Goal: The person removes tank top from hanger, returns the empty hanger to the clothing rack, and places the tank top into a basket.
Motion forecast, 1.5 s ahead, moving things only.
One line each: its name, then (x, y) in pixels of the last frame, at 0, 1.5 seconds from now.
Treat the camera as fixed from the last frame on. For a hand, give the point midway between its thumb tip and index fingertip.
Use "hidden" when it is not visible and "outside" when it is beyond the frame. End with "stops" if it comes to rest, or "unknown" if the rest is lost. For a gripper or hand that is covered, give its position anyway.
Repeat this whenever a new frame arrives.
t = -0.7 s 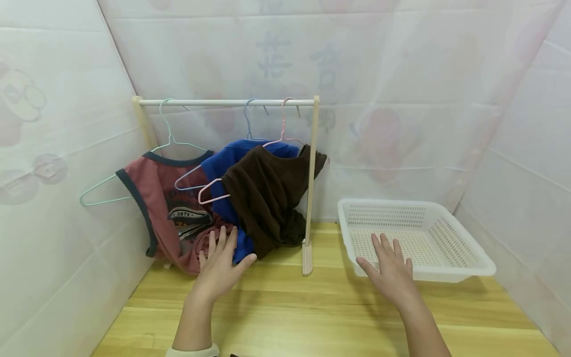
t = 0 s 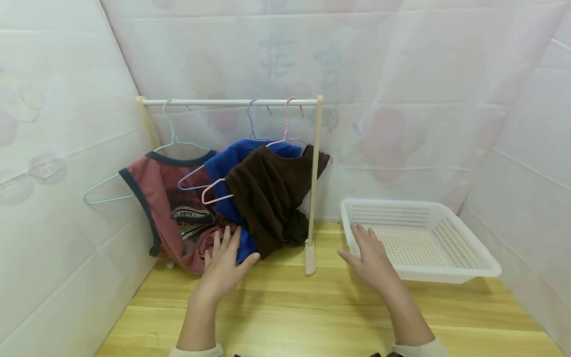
left hand: (251, 241) (294, 230)
right hand: (350, 238) (314, 183)

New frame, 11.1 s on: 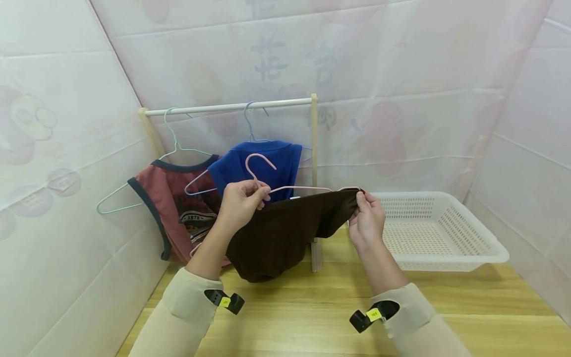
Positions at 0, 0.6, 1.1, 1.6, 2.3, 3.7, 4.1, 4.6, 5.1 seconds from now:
brown tank top: (284, 230) (284, 232) (284, 235) (284, 240) (281, 247) (282, 255) stops
pink wire hanger: (274, 202) (275, 202) (278, 203) (288, 201) (297, 200) (306, 197) (305, 196) (308, 185) (300, 169)
left hand: (271, 193) (272, 191) (276, 191) (285, 190) (297, 188) (306, 187) (306, 185) (309, 175) (293, 156)
right hand: (366, 191) (363, 191) (357, 194) (340, 201) (304, 223) (273, 229) (270, 235) (267, 249) (276, 258)

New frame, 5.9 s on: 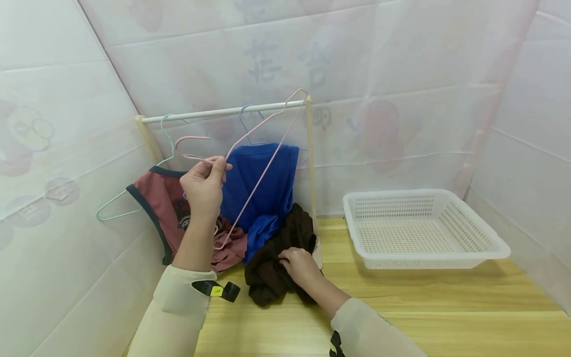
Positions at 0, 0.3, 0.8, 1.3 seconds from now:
pink wire hanger: (238, 171) (232, 177) (238, 174) (255, 152)
left hand: (226, 159) (220, 166) (233, 162) (258, 137)

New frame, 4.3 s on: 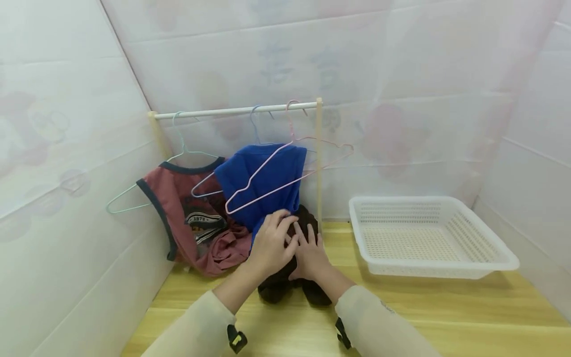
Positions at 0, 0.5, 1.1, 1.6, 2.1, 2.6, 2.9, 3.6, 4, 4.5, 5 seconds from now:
brown tank top: (294, 263) (289, 258) (293, 256) (297, 249) (300, 246) (303, 250) (306, 252) (305, 247) (301, 235) (307, 231) (314, 232)
left hand: (300, 228) (283, 259) (292, 266) (294, 244) (287, 224) (297, 221) (300, 223) (305, 222) (292, 214) (302, 214) (311, 216)
right hand: (289, 257) (289, 253) (297, 251) (301, 239) (301, 231) (303, 227) (306, 227) (311, 221) (316, 222) (340, 225) (342, 219)

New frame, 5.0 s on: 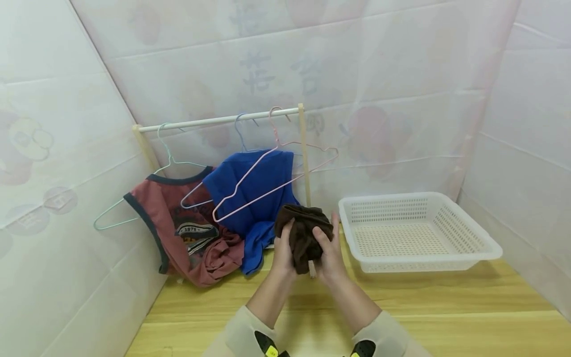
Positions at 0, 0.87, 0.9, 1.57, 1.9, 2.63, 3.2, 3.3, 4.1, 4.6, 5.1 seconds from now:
brown tank top: (303, 234) (308, 236) (308, 236) (310, 236) (310, 241) (306, 249) (317, 240) (322, 236) (365, 210) (360, 229) (367, 228)
left hand: (300, 218) (308, 221) (308, 221) (295, 220) (303, 223) (305, 228) (312, 223) (316, 219) (370, 225) (373, 238) (374, 240)
right hand: (330, 219) (318, 227) (318, 227) (319, 228) (317, 235) (303, 251) (317, 240) (324, 237) (371, 204) (359, 220) (358, 228)

